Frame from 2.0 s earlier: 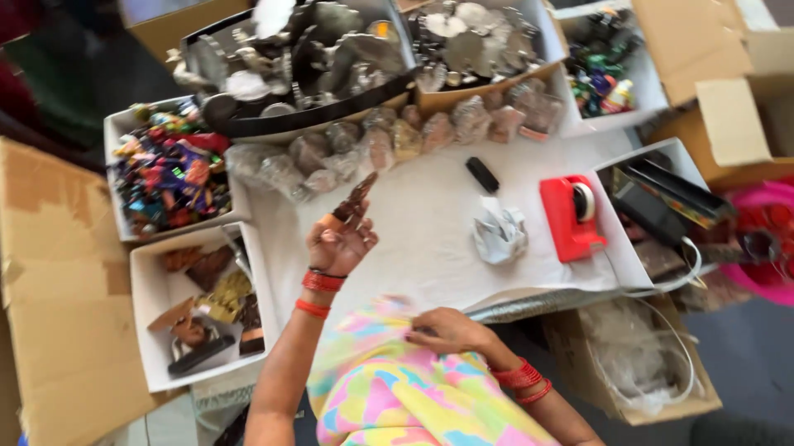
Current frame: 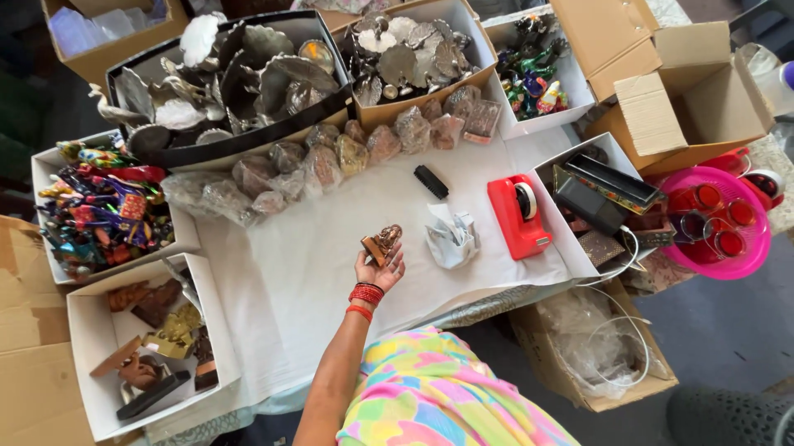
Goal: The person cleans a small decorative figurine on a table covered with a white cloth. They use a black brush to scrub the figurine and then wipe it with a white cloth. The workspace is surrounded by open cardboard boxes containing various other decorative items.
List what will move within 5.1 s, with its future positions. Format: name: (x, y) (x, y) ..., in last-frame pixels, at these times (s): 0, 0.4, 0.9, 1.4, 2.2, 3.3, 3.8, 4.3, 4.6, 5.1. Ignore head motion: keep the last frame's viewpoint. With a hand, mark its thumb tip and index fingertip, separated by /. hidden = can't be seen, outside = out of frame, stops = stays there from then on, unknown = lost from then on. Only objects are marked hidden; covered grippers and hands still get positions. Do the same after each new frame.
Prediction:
small copper figurine: (381, 244) (380, 251) (379, 246) (373, 237) (356, 235) (364, 220) (361, 222) (361, 222) (366, 229) (363, 228)
black brush: (431, 181) (431, 181) (433, 176) (393, 197) (358, 224) (384, 239) (366, 228) (364, 236) (359, 229) (353, 228)
left hand: (369, 247)/(390, 239) (367, 255)/(389, 254) (377, 258)/(374, 260) (372, 267)/(351, 238) (365, 257)/(354, 229) (354, 251)/(354, 244) outside (253, 321)/(249, 311) (365, 256)/(345, 221) (366, 260)/(335, 224)
right hand: outside (564, 126)/(562, 120) (437, 180)/(453, 162) (399, 207)/(403, 192) (374, 237)/(360, 216) (386, 254)/(391, 226) (372, 242)/(368, 216) (374, 254)/(369, 228) (371, 239)/(364, 218) (366, 244)/(358, 219)

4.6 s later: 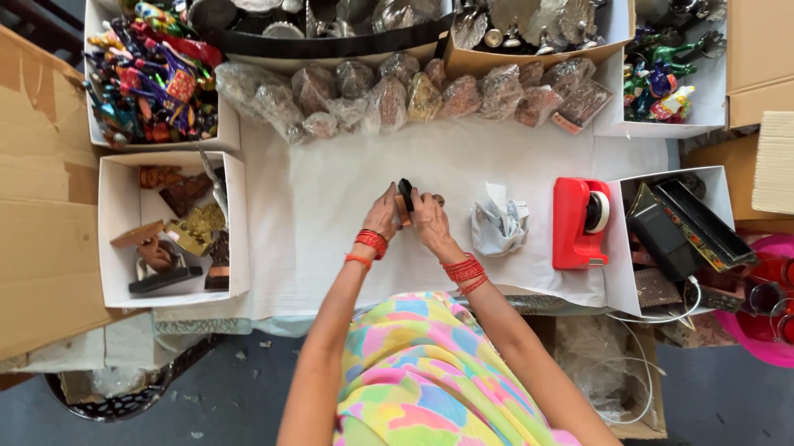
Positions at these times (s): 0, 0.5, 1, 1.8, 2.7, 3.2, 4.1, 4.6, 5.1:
black brush: (407, 197) (401, 195) (399, 196) (403, 216) (387, 191) (400, 197) (417, 220) (411, 213) (406, 193)
left hand: (403, 224)/(393, 182) (403, 228)/(382, 183) (404, 230)/(381, 189) (388, 227)/(363, 187) (386, 229)/(374, 195) (402, 235)/(387, 199) (398, 225)/(393, 189) (396, 220)/(395, 186) (396, 219)/(396, 185)
right hand: (415, 210)/(415, 186) (408, 214)/(409, 187) (405, 214)/(406, 188) (416, 235)/(409, 206) (402, 207)/(397, 182) (409, 216)/(409, 186) (429, 237)/(421, 214) (417, 234)/(420, 209) (411, 214)/(415, 187)

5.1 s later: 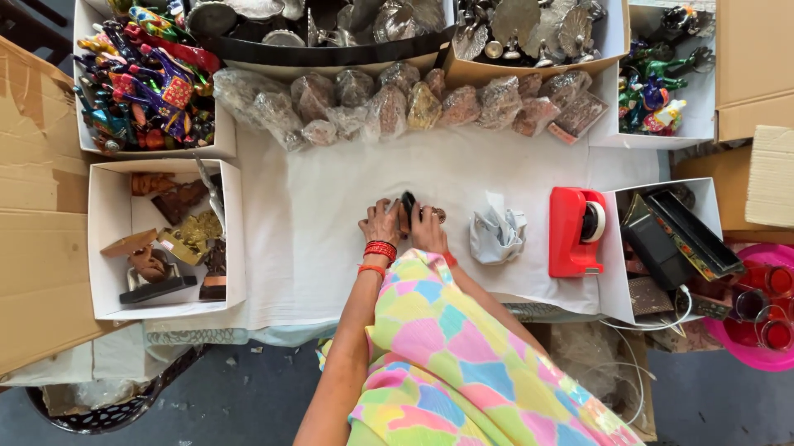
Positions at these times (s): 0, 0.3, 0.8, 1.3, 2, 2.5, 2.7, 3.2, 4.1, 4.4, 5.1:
black brush: (409, 208) (412, 216) (413, 224) (411, 210) (416, 224) (409, 202) (418, 231) (416, 210) (430, 221) (414, 202) (419, 208)
right hand: (415, 229)/(419, 202) (420, 235)/(421, 210) (408, 218)/(418, 189) (420, 234)/(421, 206) (417, 228)/(421, 200) (418, 222)/(419, 194) (432, 256)/(427, 229) (429, 229)/(425, 204) (438, 240)/(431, 213) (427, 219)/(423, 194) (433, 227)/(427, 201)

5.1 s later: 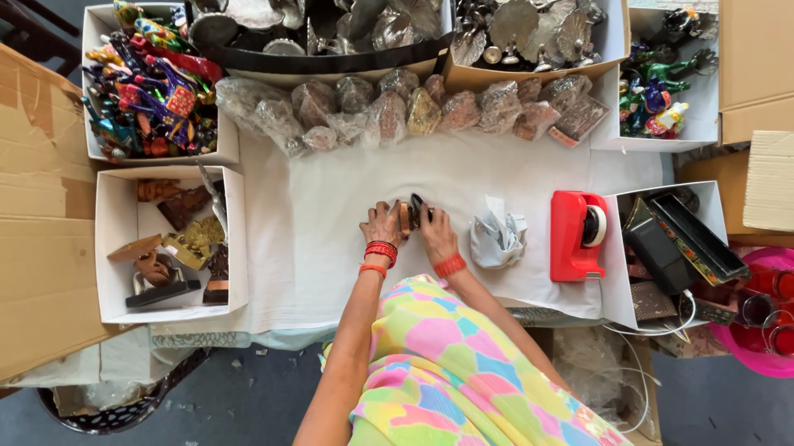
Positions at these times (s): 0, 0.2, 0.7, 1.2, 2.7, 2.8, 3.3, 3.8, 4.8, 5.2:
black brush: (418, 208) (439, 231) (431, 214) (422, 191) (431, 221) (434, 233) (415, 210) (410, 186) (442, 224) (435, 192)
right hand: (432, 227)/(427, 201) (447, 246)/(438, 220) (444, 238)/(437, 212) (436, 212)/(431, 185) (441, 245)/(434, 218) (443, 251)/(436, 225) (431, 231)/(424, 203) (419, 206)/(419, 181) (453, 245)/(447, 219) (447, 211)/(444, 186)

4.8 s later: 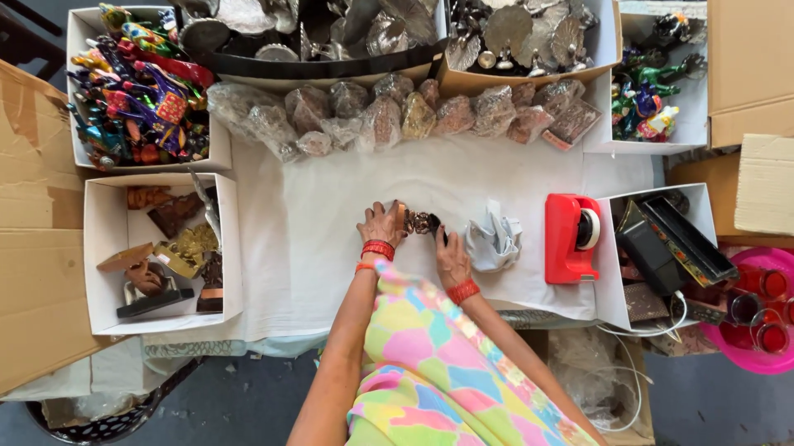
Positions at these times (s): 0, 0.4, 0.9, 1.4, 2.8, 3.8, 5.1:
black brush: (437, 229) (429, 198) (419, 199) (432, 226) (413, 206) (423, 193) (431, 194)
right hand: (448, 250)/(441, 224) (441, 217)/(438, 191) (436, 215)/(429, 190) (448, 244)/(437, 218) (427, 228)/(424, 200) (435, 215)/(433, 187) (434, 217)/(440, 189)

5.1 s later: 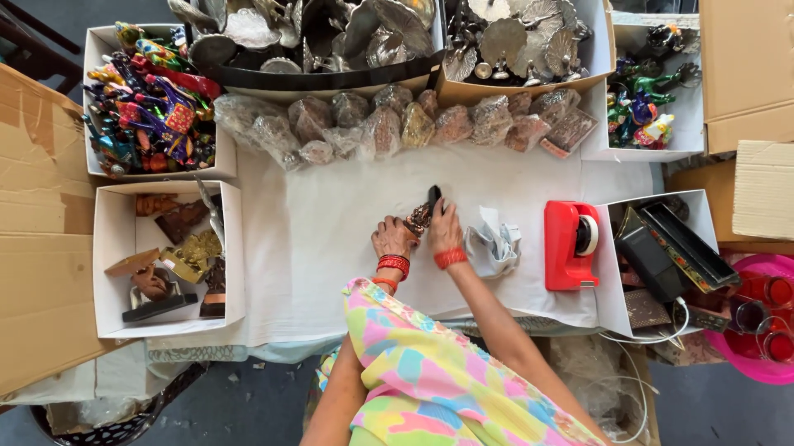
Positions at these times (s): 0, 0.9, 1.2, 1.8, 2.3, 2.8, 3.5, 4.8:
black brush: (434, 199) (417, 222) (421, 204) (421, 198) (415, 216) (423, 242) (419, 237) (426, 242)
right hand: (437, 222)/(443, 195) (430, 244)/(428, 216) (433, 224)/(431, 197) (417, 215)/(429, 192) (423, 238)/(424, 210) (432, 264)/(425, 234) (434, 262)/(427, 232) (440, 266)/(433, 238)

